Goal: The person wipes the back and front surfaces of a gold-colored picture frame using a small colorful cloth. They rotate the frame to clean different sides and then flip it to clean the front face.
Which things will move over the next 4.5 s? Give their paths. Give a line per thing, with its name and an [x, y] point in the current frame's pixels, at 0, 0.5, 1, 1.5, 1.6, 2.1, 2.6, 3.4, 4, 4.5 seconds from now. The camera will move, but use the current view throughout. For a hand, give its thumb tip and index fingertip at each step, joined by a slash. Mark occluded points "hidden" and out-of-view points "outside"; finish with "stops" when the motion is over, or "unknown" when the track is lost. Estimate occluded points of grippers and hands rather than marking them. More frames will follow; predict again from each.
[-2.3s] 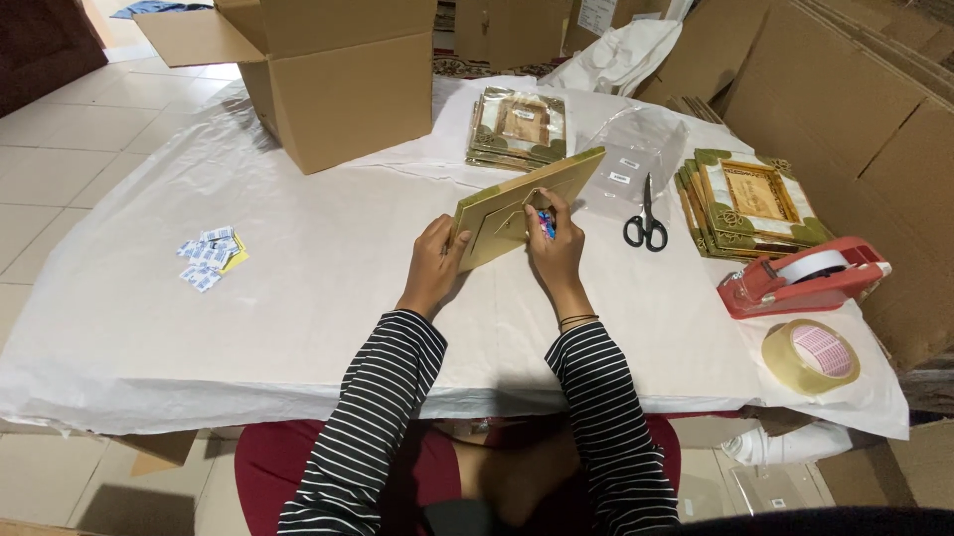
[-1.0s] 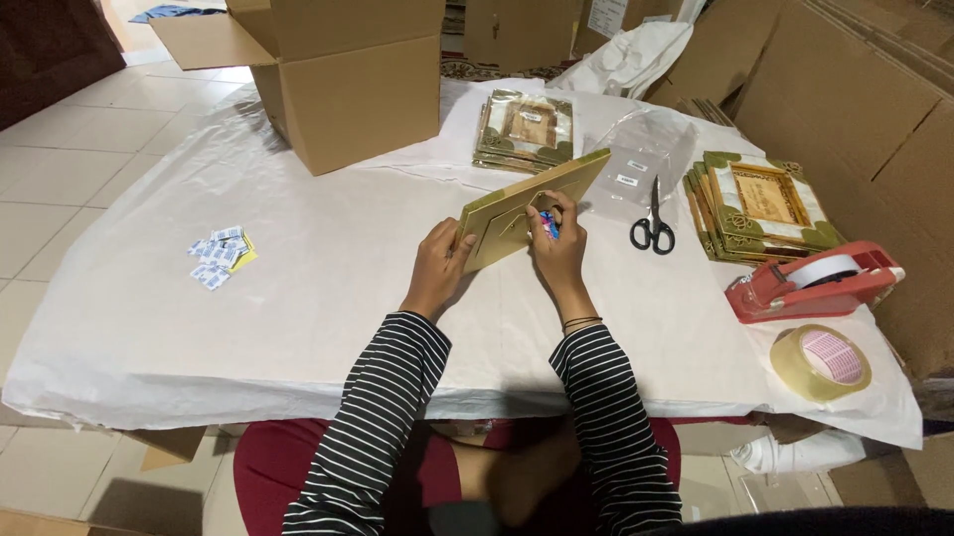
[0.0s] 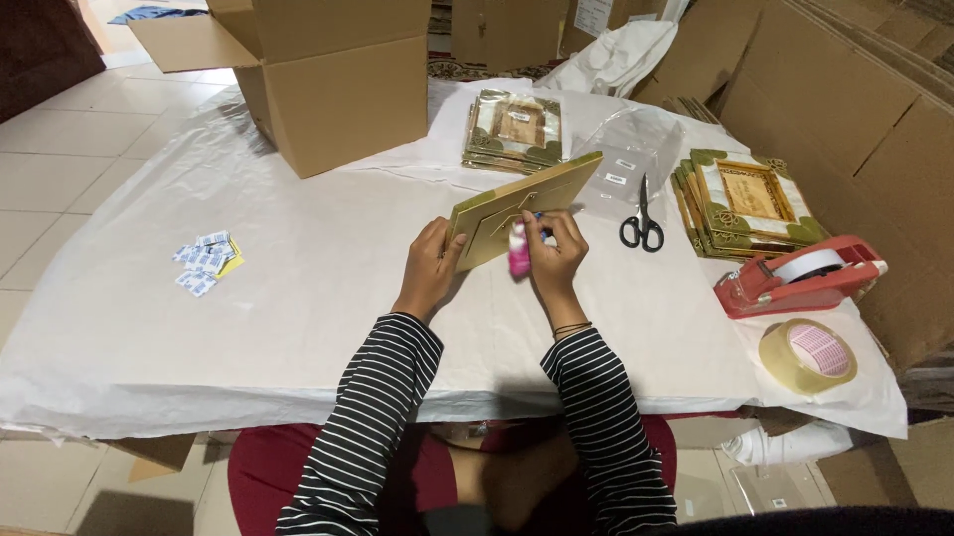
small colorful cloth: [520, 247] [526, 186] [512, 183] [478, 205] [505, 185] [474, 218] [471, 238] [478, 239] [456, 254] [466, 248]
left hand: [465, 232]/[458, 246] [460, 229]/[455, 246] [458, 231]/[456, 244] [457, 233]/[457, 246] [457, 231]/[456, 247] [453, 225]/[452, 243] [449, 225]/[454, 240] [449, 236]/[457, 243] [438, 252]/[456, 233] [446, 250]/[441, 217]
right hand: [525, 210]/[535, 230] [489, 235]/[520, 188] [460, 248]/[491, 190] [453, 264]/[465, 222] [474, 241]/[488, 199] [459, 253]/[460, 240] [458, 258]/[457, 256] [488, 236]/[483, 230] [458, 259]/[459, 253] [458, 249]/[457, 241]

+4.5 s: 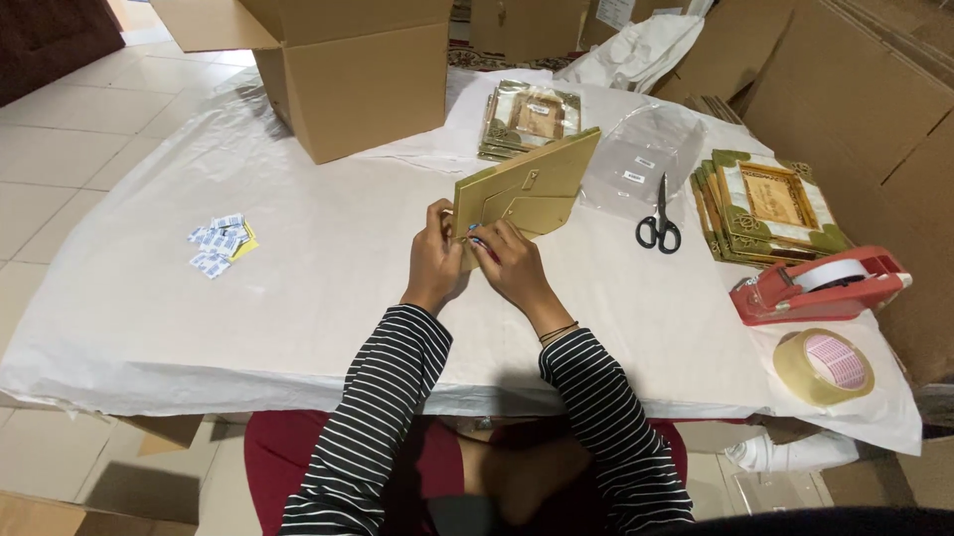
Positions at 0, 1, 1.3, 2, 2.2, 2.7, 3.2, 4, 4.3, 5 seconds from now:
gold picture frame: [523, 192] [520, 189] [517, 188] [498, 195] [496, 193] [488, 197] [485, 200] [487, 201] [488, 200] [496, 197]
left hand: [458, 242]/[454, 209] [460, 246]/[447, 218] [466, 244]/[445, 228] [475, 237]/[459, 219] [466, 232]/[455, 214] [465, 230]/[463, 220] stops
right hand: [470, 242]/[469, 234] [470, 238]/[469, 232] [470, 244]/[468, 236] [484, 234]/[485, 222] [481, 235]/[481, 226] [469, 248]/[465, 241] [474, 239]/[475, 227] [472, 242]/[466, 231] stops

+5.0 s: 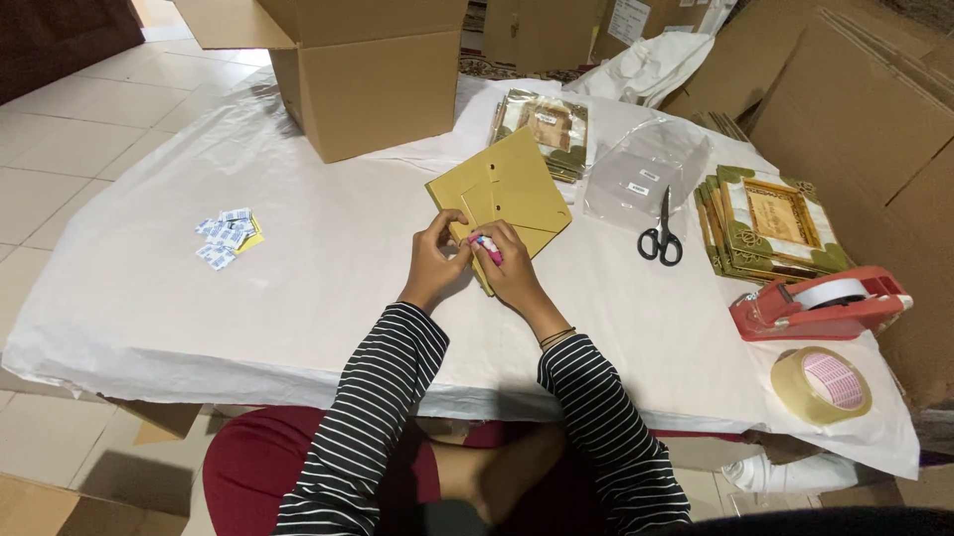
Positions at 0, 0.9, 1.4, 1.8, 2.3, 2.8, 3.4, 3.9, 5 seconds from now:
gold picture frame: [498, 203] [500, 200] [501, 198] [504, 200] [522, 199] [535, 202] [544, 200] [539, 200] [530, 208]
small colorful cloth: [486, 247] [495, 251] [510, 265] [504, 263] [514, 239] [525, 237] [541, 229] [540, 226] [559, 217]
left hand: [468, 246]/[465, 222] [467, 246]/[465, 221] [478, 245]/[466, 221] [481, 249]/[471, 222] [503, 257]/[496, 235] [506, 262]/[501, 251] [509, 267]/[508, 252] [506, 269]/[513, 247] [502, 254]/[498, 253]
right hand: [475, 245]/[470, 237] [475, 252]/[476, 247] [489, 261]/[490, 250] [485, 253]/[483, 241] [501, 231]/[499, 223] [514, 222]/[518, 221] [540, 212]/[545, 211] [540, 216]/[536, 210] [561, 207]/[559, 196]

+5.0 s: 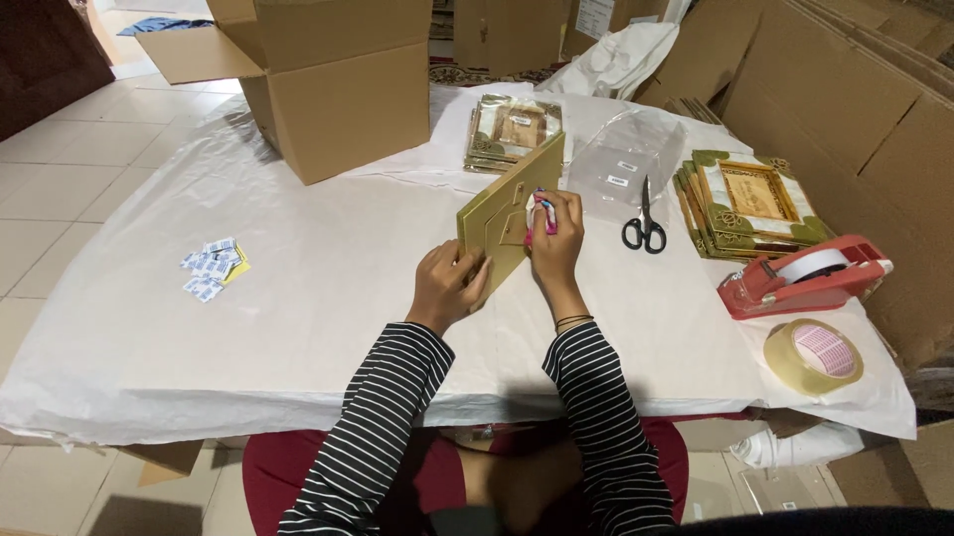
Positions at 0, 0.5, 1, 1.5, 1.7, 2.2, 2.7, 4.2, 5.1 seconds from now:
left hand: [486, 258]/[482, 257] [470, 257]/[478, 232] [468, 260]/[476, 239] [471, 255]/[483, 234] [475, 259]/[482, 239] [468, 242]/[453, 221] [469, 247]/[463, 232] [468, 251]/[455, 239] [463, 242]/[451, 240]

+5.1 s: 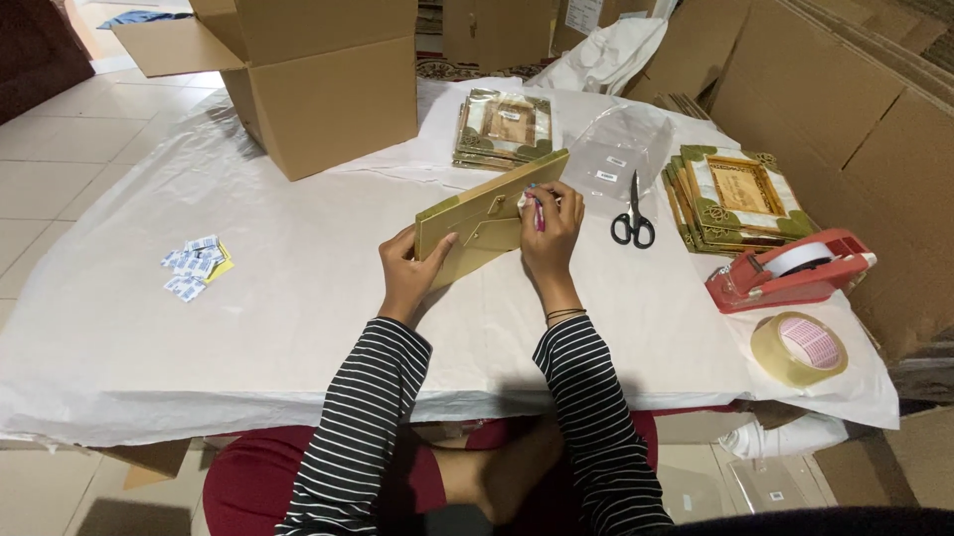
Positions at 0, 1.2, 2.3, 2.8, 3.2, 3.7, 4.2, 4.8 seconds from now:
small colorful cloth: [532, 208] [528, 217] [538, 208] [519, 219] [535, 213] [526, 221] [519, 229] [514, 233]
right hand: [531, 199]/[530, 193] [533, 200]/[530, 194] [543, 190]/[540, 188] [512, 205]/[510, 202] [541, 192]/[539, 188] [532, 195]/[530, 191] [524, 203]/[519, 199] [527, 192]/[529, 181]

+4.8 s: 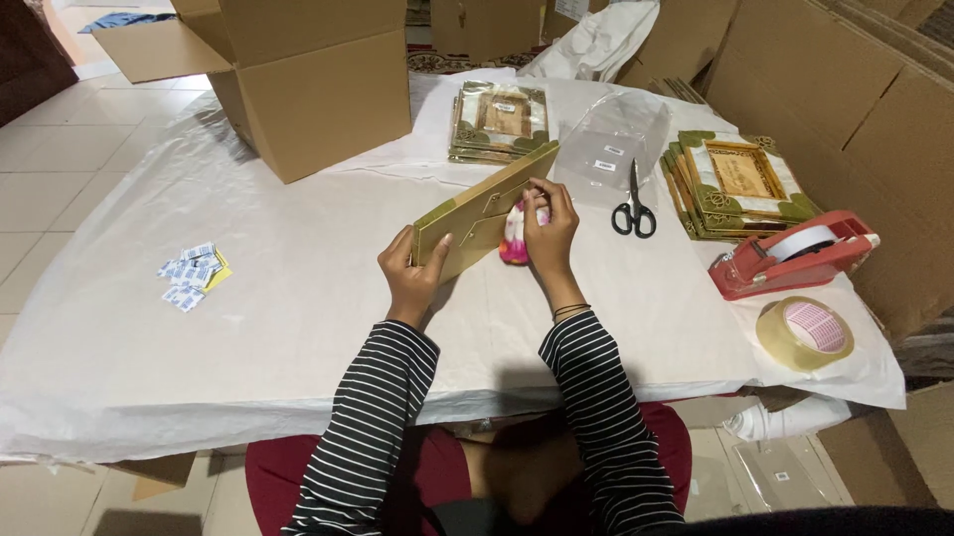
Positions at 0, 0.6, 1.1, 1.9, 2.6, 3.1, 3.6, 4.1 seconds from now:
gold picture frame: [481, 213] [476, 210] [475, 210] [477, 213] [475, 208] [472, 210] [463, 208] [454, 206]
small colorful cloth: [517, 234] [514, 255] [513, 255] [512, 252] [511, 258] [506, 254] [507, 267] [513, 232]
left hand: [446, 234]/[437, 240] [445, 229]/[434, 235] [444, 226]/[433, 234] [445, 224]/[434, 232] [443, 223]/[433, 233] [442, 222]/[430, 235] [432, 216]/[423, 232] [421, 212]/[417, 236]
right hand: [529, 191]/[531, 180] [519, 201]/[520, 180] [516, 199]/[520, 178] [516, 198]/[525, 172] [510, 206]/[522, 170] [515, 200]/[524, 178] [487, 226]/[494, 221] [499, 233]/[512, 220]

